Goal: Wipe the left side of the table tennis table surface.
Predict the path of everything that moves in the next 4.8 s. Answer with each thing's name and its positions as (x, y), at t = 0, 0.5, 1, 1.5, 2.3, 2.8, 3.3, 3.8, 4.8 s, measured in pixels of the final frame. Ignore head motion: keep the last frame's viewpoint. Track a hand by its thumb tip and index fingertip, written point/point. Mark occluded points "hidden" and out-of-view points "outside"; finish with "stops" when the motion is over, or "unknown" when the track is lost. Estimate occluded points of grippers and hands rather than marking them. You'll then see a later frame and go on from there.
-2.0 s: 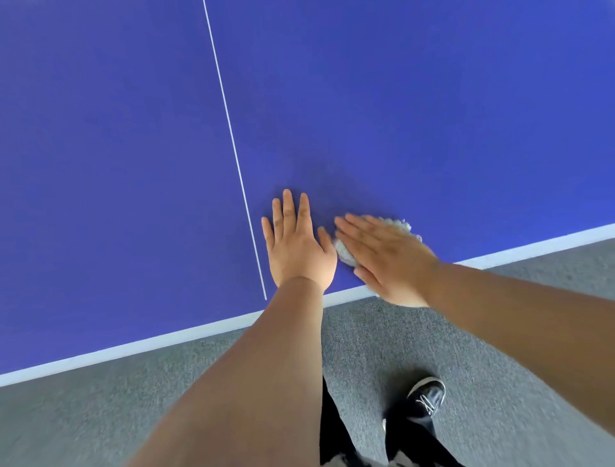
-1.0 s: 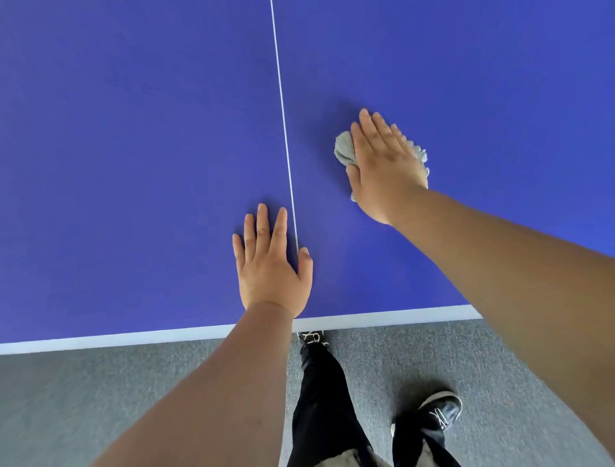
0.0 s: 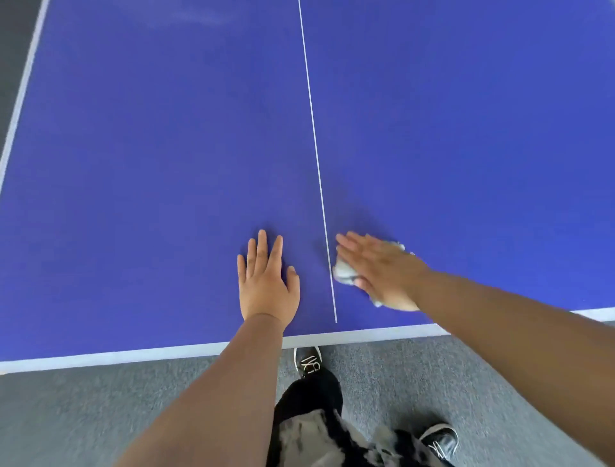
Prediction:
gray cleaning cloth: (373, 270) (351, 283) (343, 274) (338, 193) (337, 183) (334, 262) (341, 289) (348, 284) (308, 297)
left hand: (287, 267)/(276, 238) (280, 260)/(268, 228) (272, 185)/(256, 159) (275, 149)/(251, 130) (275, 151)/(252, 132) (287, 167)/(273, 140) (265, 239)/(273, 206) stops
right hand: (355, 277)/(342, 240) (335, 296)/(322, 263) (333, 298)/(314, 269) (327, 210)/(311, 188) (321, 200)/(311, 175) (312, 276)/(311, 243) (312, 287)/(342, 255) (330, 281)/(350, 259) (288, 293)/(319, 274)

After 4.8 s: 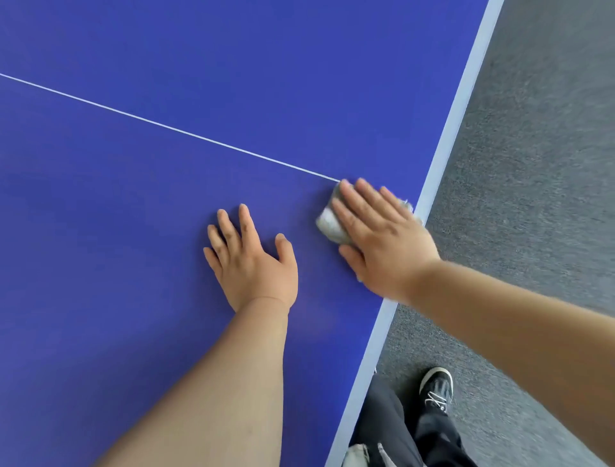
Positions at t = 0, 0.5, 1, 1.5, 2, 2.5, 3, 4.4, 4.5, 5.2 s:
gray cleaning cloth: (362, 220) (354, 173) (339, 184) (298, 193) (271, 222) (335, 265) (342, 276) (296, 380) stops
left hand: (275, 238)/(239, 211) (275, 237)/(238, 211) (217, 290)/(187, 260) (216, 290)/(188, 259) (209, 292)/(186, 260) (211, 289)/(187, 261) (214, 291)/(187, 260) (216, 291)/(187, 258) (216, 289)/(188, 260) (183, 423)/(150, 390)
right hand: (346, 241)/(342, 195) (334, 184)/(335, 147) (322, 191)/(326, 149) (279, 202)/(275, 163) (259, 234)/(236, 203) (323, 277)/(308, 241) (332, 292)/(316, 253) (290, 411)/(265, 369) (292, 408)/(266, 366) (290, 399)/(267, 364)

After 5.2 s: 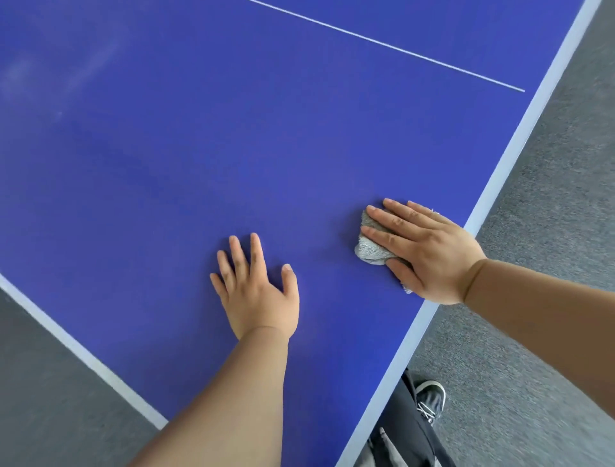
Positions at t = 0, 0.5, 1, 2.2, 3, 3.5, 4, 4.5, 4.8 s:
gray cleaning cloth: (397, 240) (353, 248) (339, 205) (353, 358) (386, 320) (348, 381) (322, 436) outside (314, 425)
left hand: (282, 267)/(250, 240) (282, 268)/(250, 239) (283, 269)/(251, 239) (283, 269)/(250, 240) (261, 388)/(264, 321) (233, 443)/(253, 341) stops
right hand: (390, 254)/(370, 223) (333, 274)/(319, 232) (313, 219)/(312, 180) (337, 393)/(316, 347) (367, 327)/(382, 291) (320, 395)/(325, 345) (291, 462)/(294, 403) outside/(260, 446) (265, 440)/(293, 389)

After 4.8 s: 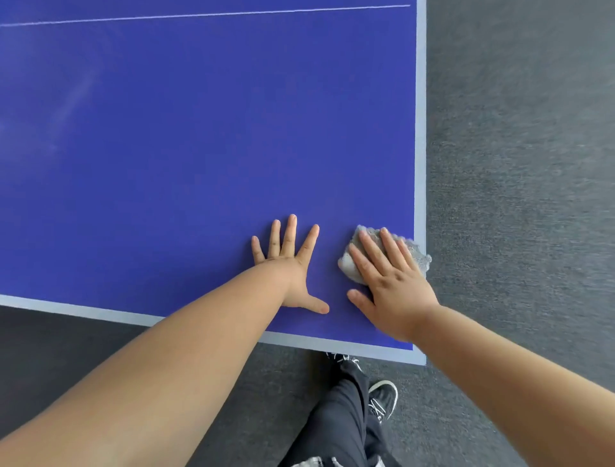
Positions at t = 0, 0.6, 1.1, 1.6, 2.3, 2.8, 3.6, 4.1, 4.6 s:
gray cleaning cloth: (382, 259) (367, 325) (370, 294) (360, 258) (279, 315) (272, 275) (300, 233) (305, 204) (298, 154)
left hand: (327, 312)/(311, 225) (328, 310)/(312, 226) (320, 272)/(315, 231) (293, 266)/(289, 234) (234, 254)/(226, 218) (233, 262)/(233, 224) (242, 228)/(239, 191) (257, 187)/(260, 161) (262, 138)/(261, 112)
right hand: (351, 291)/(353, 248) (341, 364)/(334, 316) (347, 316)/(338, 283) (333, 279)/(332, 244) (259, 350)/(246, 314) (255, 295)/(249, 262) (275, 252)/(280, 219) (285, 222)/(287, 193) (277, 174)/(282, 143)

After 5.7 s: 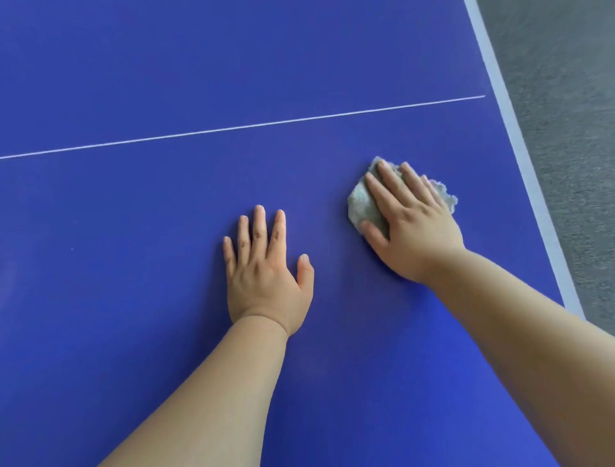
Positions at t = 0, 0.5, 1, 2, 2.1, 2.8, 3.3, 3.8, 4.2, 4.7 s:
gray cleaning cloth: (397, 198) (375, 165) (360, 137) (364, 295) (358, 282) (361, 367) (338, 289) outside outside outside
left hand: (299, 256)/(275, 214) (299, 257)/(273, 215) (301, 258)/(275, 214) (292, 326)/(270, 271) (285, 366)/(260, 307) (286, 364)/(260, 303) (279, 365)/(258, 306) outside outside outside
right hand: (365, 223)/(369, 177) (347, 184)/(346, 143) (339, 150)/(330, 119) (352, 325)/(326, 289) (344, 308)/(322, 271) (343, 397)/(322, 351) (317, 320)/(303, 277) outside outside/(334, 454) outside

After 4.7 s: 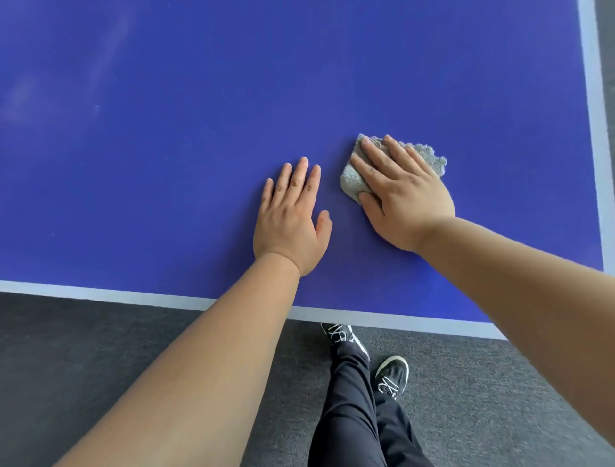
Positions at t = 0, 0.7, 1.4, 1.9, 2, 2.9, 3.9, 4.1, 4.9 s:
gray cleaning cloth: (389, 168) (369, 247) (312, 290) (293, 248) (282, 285) (326, 201) (350, 178) (304, 152) (307, 113)
left hand: (321, 211)/(311, 167) (315, 212)/(309, 171) (235, 247)/(221, 204) (232, 246)/(224, 205) (233, 246)/(223, 204) (194, 219)/(187, 179) (199, 178)/(192, 142) (222, 131)/(215, 100) (227, 128)/(214, 95)
right hand: (365, 190)/(357, 156) (348, 270)/(332, 236) (290, 320)/(277, 286) (267, 272)/(262, 238) (261, 313)/(246, 282) (292, 210)/(312, 174) (319, 178)/(356, 147) (274, 168)/(289, 129) (284, 133)/(293, 96)

